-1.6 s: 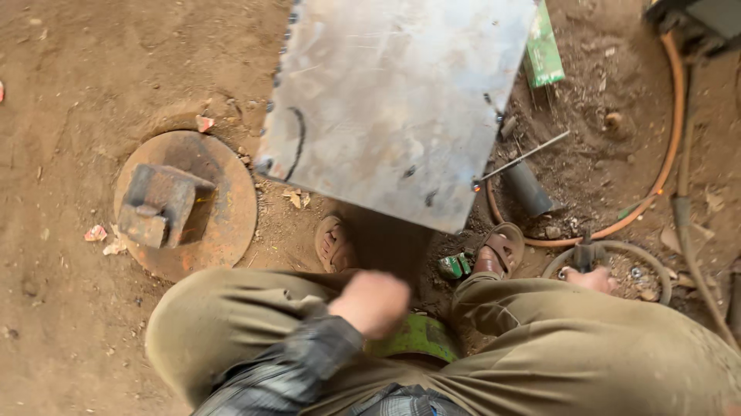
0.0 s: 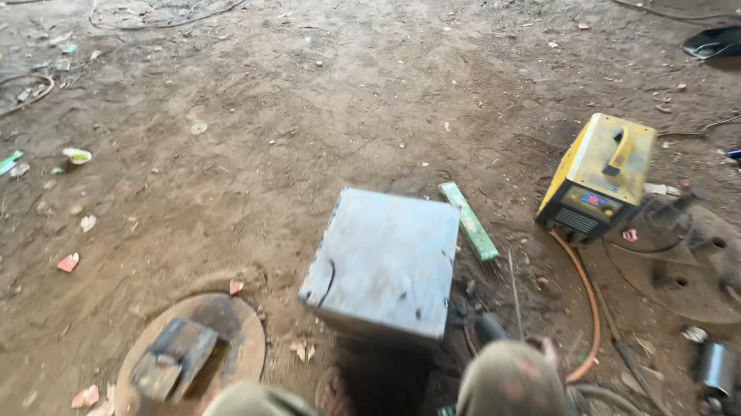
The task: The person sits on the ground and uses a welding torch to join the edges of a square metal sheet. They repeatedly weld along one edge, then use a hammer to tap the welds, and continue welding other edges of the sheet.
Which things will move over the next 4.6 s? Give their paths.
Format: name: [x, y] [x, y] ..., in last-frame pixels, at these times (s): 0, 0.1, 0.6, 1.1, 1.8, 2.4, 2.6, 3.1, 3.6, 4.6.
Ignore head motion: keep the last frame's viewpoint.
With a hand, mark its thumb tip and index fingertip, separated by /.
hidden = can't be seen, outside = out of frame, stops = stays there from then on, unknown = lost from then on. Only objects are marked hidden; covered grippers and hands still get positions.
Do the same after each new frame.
thin welding rod: [515, 296] [530, 293] [584, 304] outside outside outside outside outside outside [444, 400]
left hand: outside outside outside [397, 407]/[393, 401] [426, 359]/[434, 356] [428, 349]/[438, 340] [432, 338]/[433, 333] [392, 299]/[394, 295] [418, 356]/[408, 354] [393, 305]/[401, 291]
right hand: [506, 331]/[513, 316] [527, 330]/[535, 312] [601, 359]/[617, 367] [442, 391]/[441, 383] [420, 397]/[420, 379] [419, 385]/[419, 367] [441, 377]/[438, 360] [433, 380]/[432, 358] [424, 394]/[414, 370] [427, 397]/[426, 398]

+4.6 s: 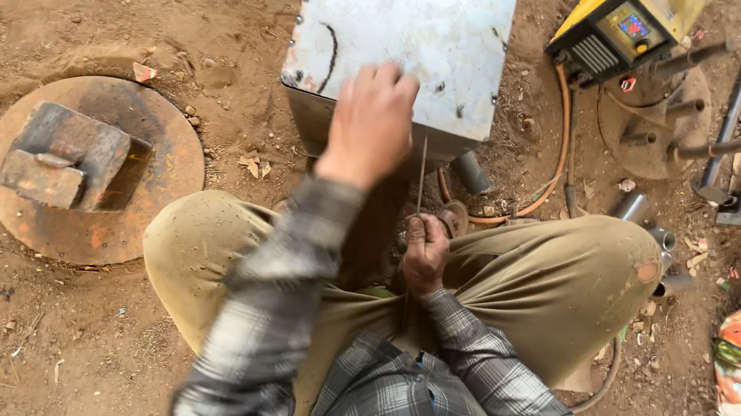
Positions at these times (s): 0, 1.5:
thin welding rod: [417, 220] [489, 252]
left hand: [397, 111]/[410, 94] [377, 64]/[374, 21]
right hand: [416, 217]/[410, 218] [495, 253]/[478, 222]

